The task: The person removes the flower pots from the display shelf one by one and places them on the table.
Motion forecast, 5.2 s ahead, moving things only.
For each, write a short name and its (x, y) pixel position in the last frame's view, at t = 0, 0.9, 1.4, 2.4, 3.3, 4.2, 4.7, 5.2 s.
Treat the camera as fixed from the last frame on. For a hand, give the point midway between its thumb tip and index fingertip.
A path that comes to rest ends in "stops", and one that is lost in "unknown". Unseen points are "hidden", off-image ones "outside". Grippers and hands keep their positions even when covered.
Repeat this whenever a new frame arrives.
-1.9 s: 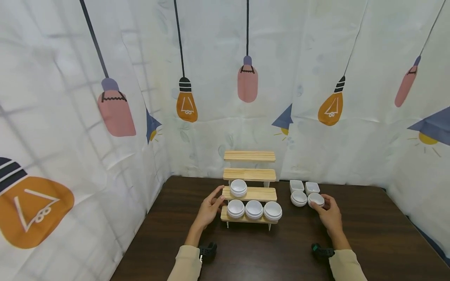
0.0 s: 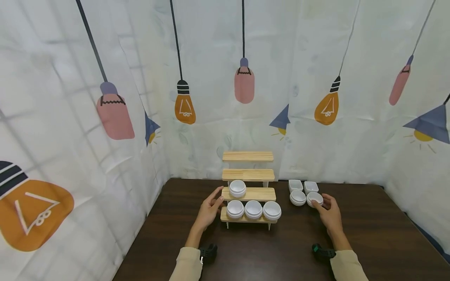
right hand: (314, 198) (319, 201) (293, 194) (258, 189) (242, 185) (234, 187) (232, 187) (230, 188)

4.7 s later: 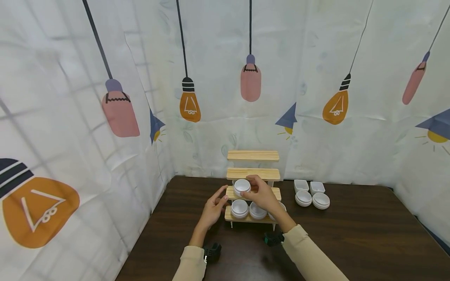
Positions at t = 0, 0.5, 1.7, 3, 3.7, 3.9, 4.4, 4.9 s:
round white flower pot: (242, 187) (242, 187) (242, 187) (249, 184) (256, 185) (259, 186) (264, 188) (274, 191)
right hand: (236, 187) (235, 187) (235, 187) (242, 184) (250, 185) (253, 185) (258, 188) (269, 191)

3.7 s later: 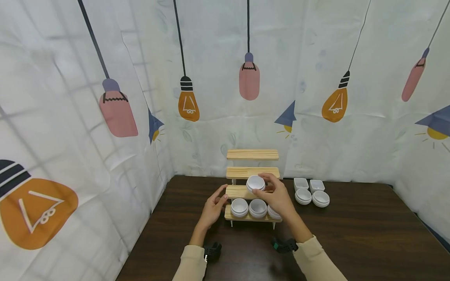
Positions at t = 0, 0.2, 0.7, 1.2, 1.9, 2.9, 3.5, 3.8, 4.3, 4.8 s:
round white flower pot: (255, 184) (258, 184) (263, 187) (274, 189) (284, 190) (291, 191) (294, 194) (298, 195) (302, 198) (304, 202)
right hand: (249, 184) (252, 184) (257, 187) (268, 189) (278, 190) (286, 191) (290, 193) (293, 195) (298, 198) (300, 202)

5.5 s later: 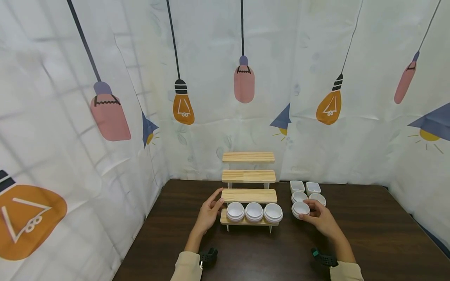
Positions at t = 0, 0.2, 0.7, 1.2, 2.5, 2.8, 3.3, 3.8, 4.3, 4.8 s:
right hand: (297, 210) (297, 211) (298, 213) (298, 214) (299, 214) (299, 214) (303, 211) (300, 203) (286, 205) (277, 211)

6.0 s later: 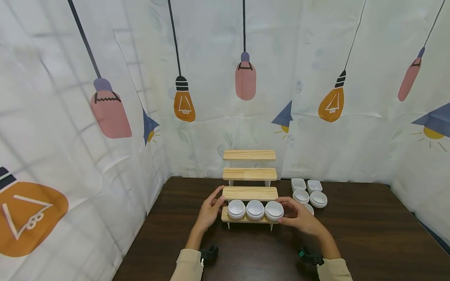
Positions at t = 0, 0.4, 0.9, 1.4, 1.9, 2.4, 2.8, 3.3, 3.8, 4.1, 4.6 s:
round white flower pot: (274, 211) (274, 210) (275, 210) (277, 210) (280, 210) (283, 206) (287, 203) (294, 204) (304, 205) (310, 207) (316, 209)
right hand: (271, 212) (271, 212) (272, 212) (274, 212) (277, 211) (280, 209) (285, 205) (293, 205) (303, 207) (308, 209) (315, 211)

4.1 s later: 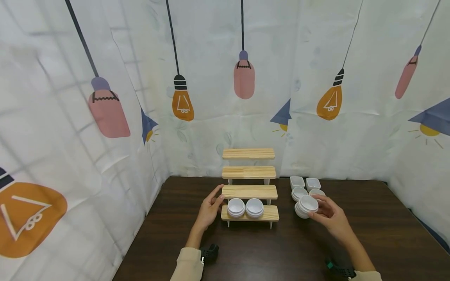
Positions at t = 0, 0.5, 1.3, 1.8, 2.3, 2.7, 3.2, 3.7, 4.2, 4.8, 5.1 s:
round white flower pot: (309, 205) (315, 207) (324, 209) stops
right hand: (307, 207) (314, 209) (325, 211) stops

